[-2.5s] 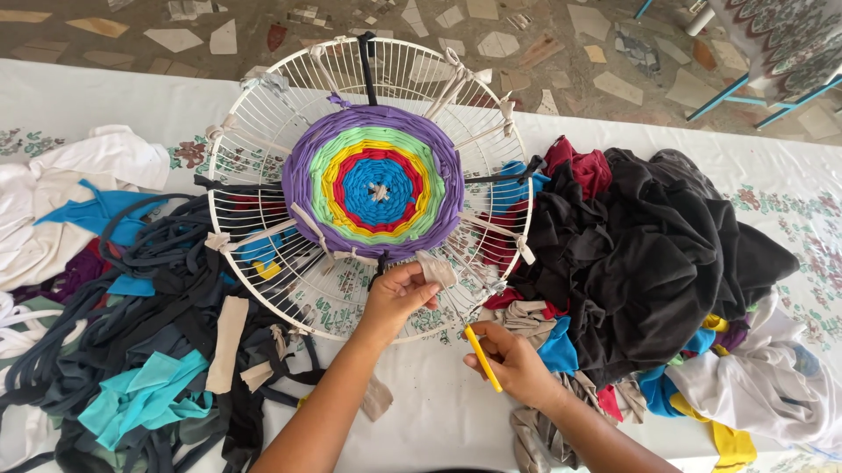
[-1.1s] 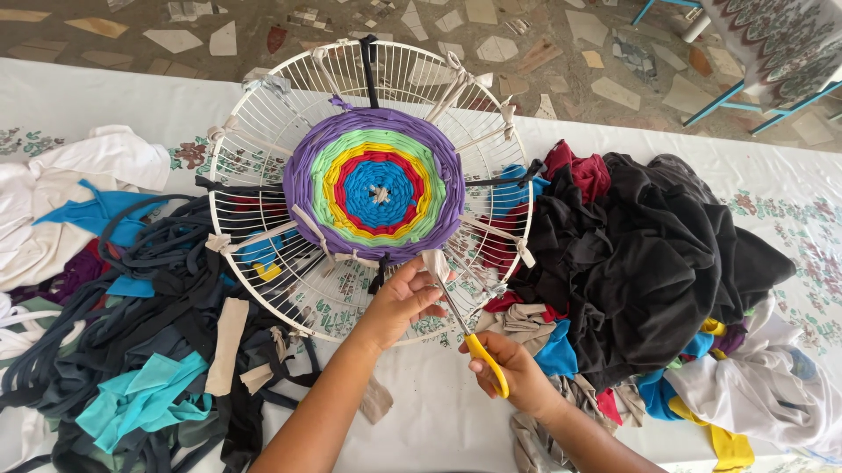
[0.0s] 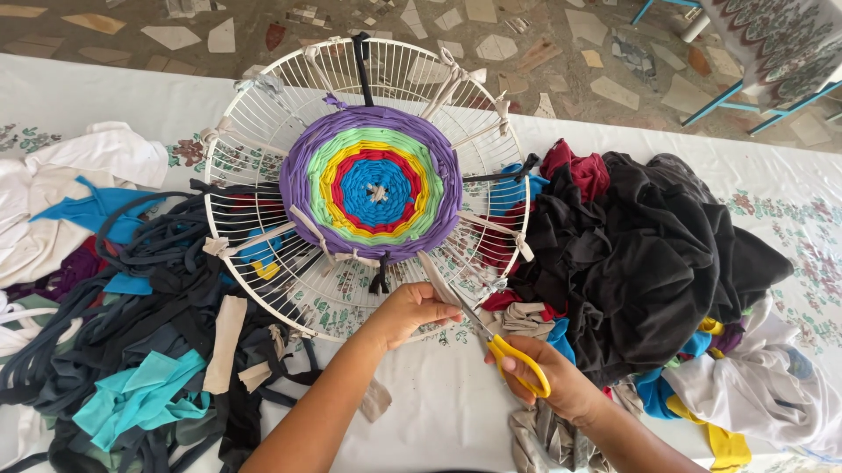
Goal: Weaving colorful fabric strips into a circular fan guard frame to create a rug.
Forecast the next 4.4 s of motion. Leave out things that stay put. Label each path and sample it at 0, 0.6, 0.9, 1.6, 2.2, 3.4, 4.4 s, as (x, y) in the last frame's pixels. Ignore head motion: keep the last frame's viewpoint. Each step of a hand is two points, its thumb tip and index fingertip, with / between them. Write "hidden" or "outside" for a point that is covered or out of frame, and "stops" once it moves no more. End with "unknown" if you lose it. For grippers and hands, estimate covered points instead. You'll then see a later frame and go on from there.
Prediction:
yellow-handled scissors: (489, 339) (489, 332) (487, 328) (479, 315) (471, 304) (452, 277) (459, 213)
beige fabric strip: (433, 277) (432, 278) (431, 277) (432, 278) (436, 282) (454, 305) (426, 274)
left hand: (454, 311)/(458, 305) (461, 323)/(463, 313) (459, 319)/(461, 313) (462, 324)/(464, 314) (465, 326)/(464, 317) (468, 335)/(461, 327) (432, 281)/(439, 282)
right hand: (502, 357)/(487, 365) (499, 341)/(490, 359) (494, 339)/(486, 354) (482, 329)/(477, 343) (469, 320)/(474, 335) (458, 271)/(455, 299) (477, 226)/(481, 179)

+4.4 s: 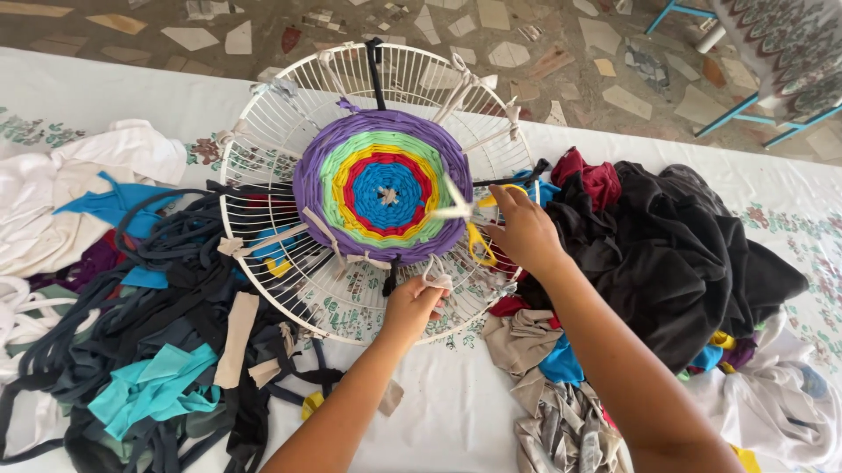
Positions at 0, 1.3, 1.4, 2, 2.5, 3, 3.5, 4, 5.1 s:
yellow-handled scissors: (474, 218) (468, 254) stops
beige fabric strip: (435, 277) (418, 252) (418, 253) (406, 260) (408, 276) (407, 276) (407, 252) (397, 274) (403, 286)
left hand: (441, 284)/(448, 285) (410, 264)/(418, 268) (409, 257)/(419, 266) (395, 265)/(402, 260) (405, 275)/(402, 267) (401, 275)/(397, 270) (410, 269)/(396, 283) (369, 259)/(371, 294) (399, 280)/(400, 268)
right hand: (488, 230)/(493, 184) (423, 243)/(428, 251) (421, 243)/(426, 253) (414, 256)/(415, 255) (420, 278)/(412, 264) (420, 273)/(416, 263) (421, 268)/(417, 258) (428, 259)/(429, 253) (410, 268)/(409, 261)

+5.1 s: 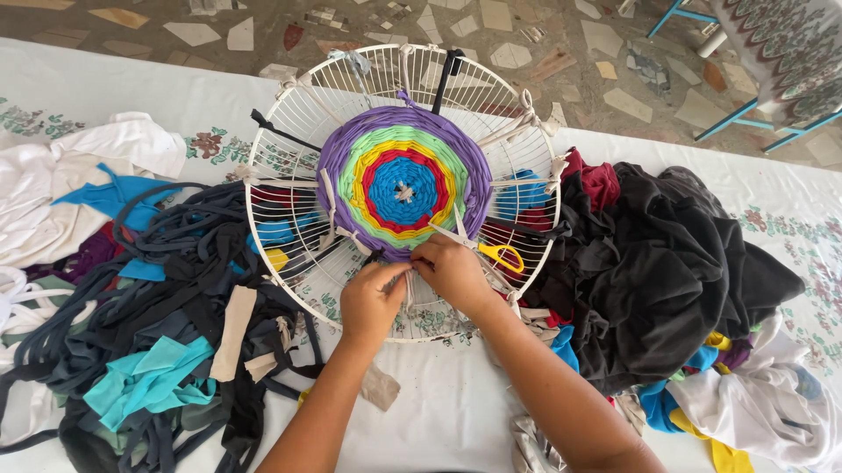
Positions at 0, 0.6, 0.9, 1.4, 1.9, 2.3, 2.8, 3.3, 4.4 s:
beige fabric strip: (409, 282) (413, 280) (414, 275) (417, 261) (417, 269) (419, 268) (422, 266) (425, 265) (438, 265)
left hand: (405, 276)/(406, 265) (407, 279)/(403, 253) (408, 268)/(402, 259) (411, 256)/(412, 242) (413, 273)/(410, 262) (414, 274)/(407, 269) (426, 277)/(411, 269) (416, 283)/(413, 281) (440, 287)/(433, 291)
right hand: (416, 264)/(415, 257) (421, 264)/(419, 257) (421, 261)/(418, 256) (428, 254)/(423, 235) (423, 268)/(407, 260) (418, 256)/(417, 253) (425, 257)/(430, 255) (430, 260)/(436, 258) (445, 252)/(443, 252)

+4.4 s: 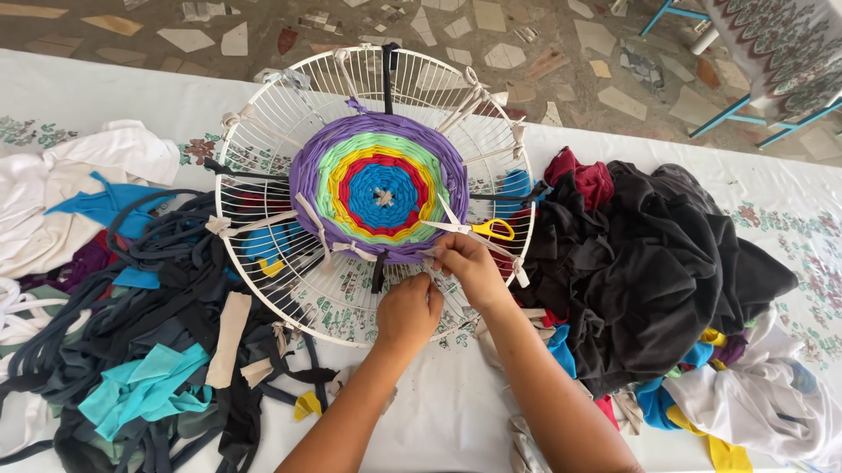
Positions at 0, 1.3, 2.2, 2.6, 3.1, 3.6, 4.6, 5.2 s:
beige fabric strip: (432, 265) hidden (442, 246) (438, 251) (436, 242) (434, 242) (404, 257) (396, 259)
left hand: (434, 288)/(427, 292) (427, 265)/(440, 237) (434, 258)/(433, 249) (431, 266)/(432, 257) (432, 246)/(435, 236) (428, 238)/(421, 238) (420, 211)/(399, 233) (398, 276)/(388, 269)
right hand: (438, 253)/(436, 253) (440, 248)/(439, 259) (443, 257)/(450, 245) (443, 253)/(444, 249) (441, 252)/(438, 243) (437, 254)/(438, 249) (413, 303)/(416, 297) (392, 251)/(391, 251)

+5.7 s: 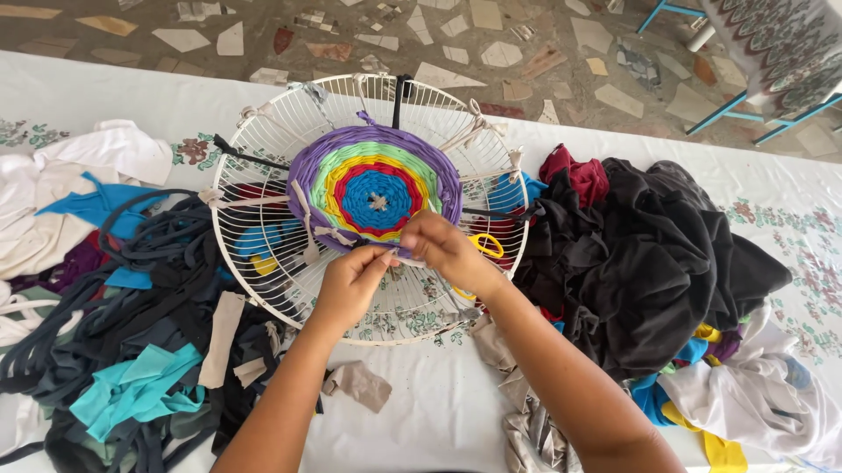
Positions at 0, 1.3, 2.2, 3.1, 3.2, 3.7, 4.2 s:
beige fabric strip: (400, 258) (432, 268) (434, 263) (429, 250) (424, 249) (412, 242) (394, 241)
left hand: (390, 260)/(396, 259) (435, 303)/(424, 304) (428, 270)/(438, 250) (416, 228)/(411, 235) (420, 217)/(407, 235) (399, 182)/(390, 189) (464, 287)/(446, 284)
right hand: (407, 237)/(406, 238) (442, 265)/(445, 260) (439, 257)/(438, 274) (429, 272)/(440, 270) (418, 281)/(434, 278) (410, 302)/(424, 301) (491, 281)/(475, 277)

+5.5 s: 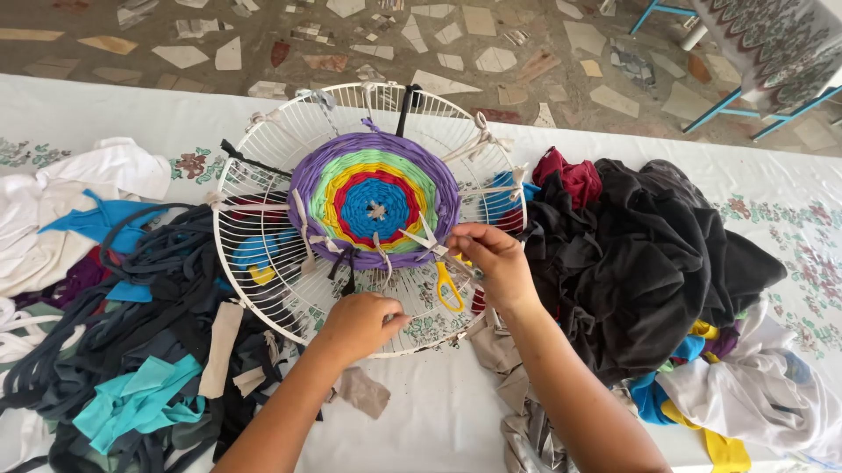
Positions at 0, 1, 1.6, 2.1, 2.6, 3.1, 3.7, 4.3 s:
yellow-handled scissors: (443, 255) (453, 226) (450, 258) (431, 303) (411, 293) (414, 289) (422, 264) (460, 205)
left hand: (407, 320)/(396, 320) (370, 282)/(366, 281) (362, 271)/(358, 288) (351, 260)/(361, 272) (371, 276)/(379, 289) (377, 274)/(382, 292) (387, 293)/(395, 303) (411, 267)/(393, 269)
right hand: (461, 245)/(453, 236) (468, 249)/(468, 224) (450, 279)/(441, 257) (451, 312)/(418, 315) (441, 297)/(400, 308) (447, 297)/(413, 303) (446, 281)/(421, 281) (457, 230)/(449, 223)

